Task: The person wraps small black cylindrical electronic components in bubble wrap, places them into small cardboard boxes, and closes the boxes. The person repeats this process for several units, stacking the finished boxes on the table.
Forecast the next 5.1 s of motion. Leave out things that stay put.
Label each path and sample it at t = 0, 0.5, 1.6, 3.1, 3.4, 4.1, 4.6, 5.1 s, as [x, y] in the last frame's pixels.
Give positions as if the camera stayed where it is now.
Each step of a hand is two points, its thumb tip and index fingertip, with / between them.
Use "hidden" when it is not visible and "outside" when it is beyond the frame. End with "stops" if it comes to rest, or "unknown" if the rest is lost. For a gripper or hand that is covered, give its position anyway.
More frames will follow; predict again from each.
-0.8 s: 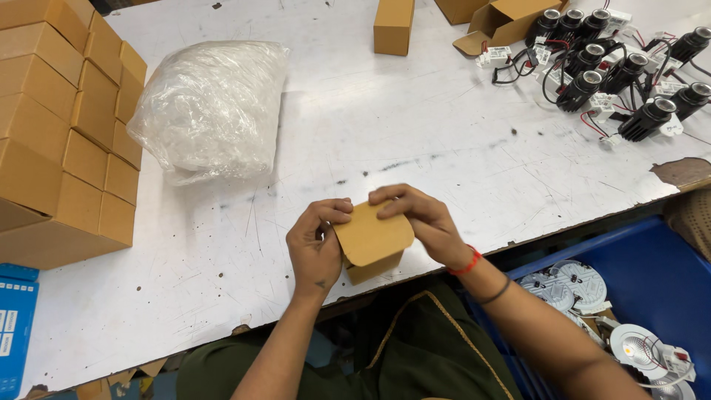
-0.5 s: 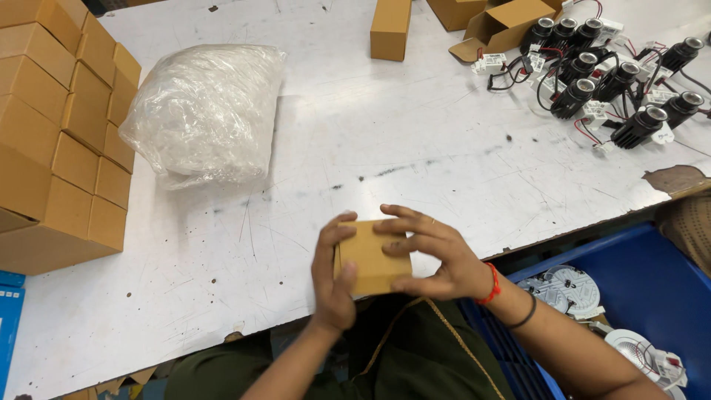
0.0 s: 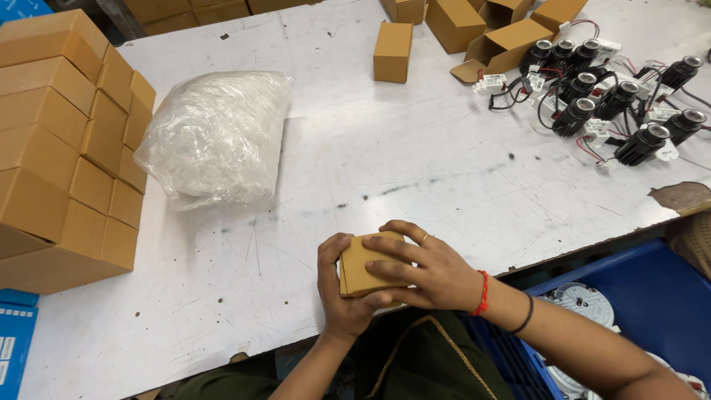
small brown cardboard box: [372, 264] [372, 265] [361, 247] [34, 311] [34, 307] [47, 314] stops
small clear plastic pouch: hidden hidden hidden hidden hidden [251, 195] [374, 242] [371, 256]
left hand: [386, 301]/[348, 239] [388, 304]/[351, 237] [405, 292]/[345, 223] [5, 299]/outside outside [246, 218]/[223, 205] [316, 234]/[302, 235] [343, 257]/[337, 241]
right hand: [380, 300]/[371, 267] [384, 302]/[368, 264] [393, 274]/[359, 259] [371, 258]/[371, 243] [370, 257]/[370, 242] [269, 187]/[266, 191] [409, 248]/[416, 240] [405, 274]/[417, 263]

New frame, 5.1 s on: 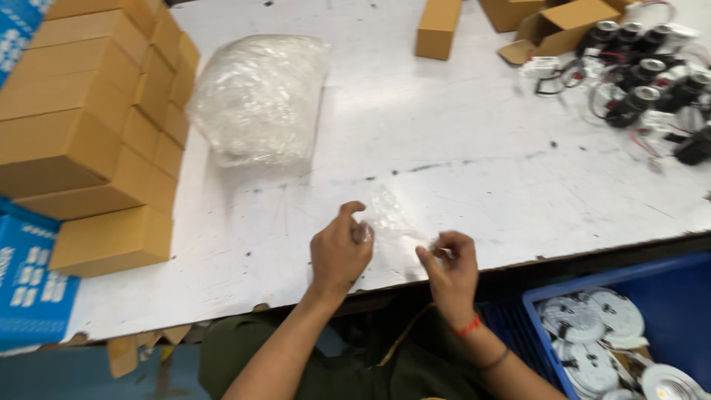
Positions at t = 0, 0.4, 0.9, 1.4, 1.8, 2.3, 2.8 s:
small clear plastic pouch: [392, 228] [372, 229] [378, 221] [366, 229] [370, 221] [341, 220] [360, 211]
black cylindrical component with wires: [695, 146] [695, 146] [695, 146] [695, 146] [695, 146] outside [652, 230]
left hand: [364, 225]/[361, 209] [362, 231]/[362, 211] [399, 265]/[404, 251] [372, 232]/[358, 191] [371, 229]/[357, 200] [364, 245]/[355, 230] [371, 225]/[375, 213]
right hand: [423, 250]/[436, 241] [391, 283]/[374, 261] [410, 209]/[383, 200] [350, 233]/[350, 212] [470, 263]/[470, 242] [685, 148]/outside [620, 238]/[662, 215]

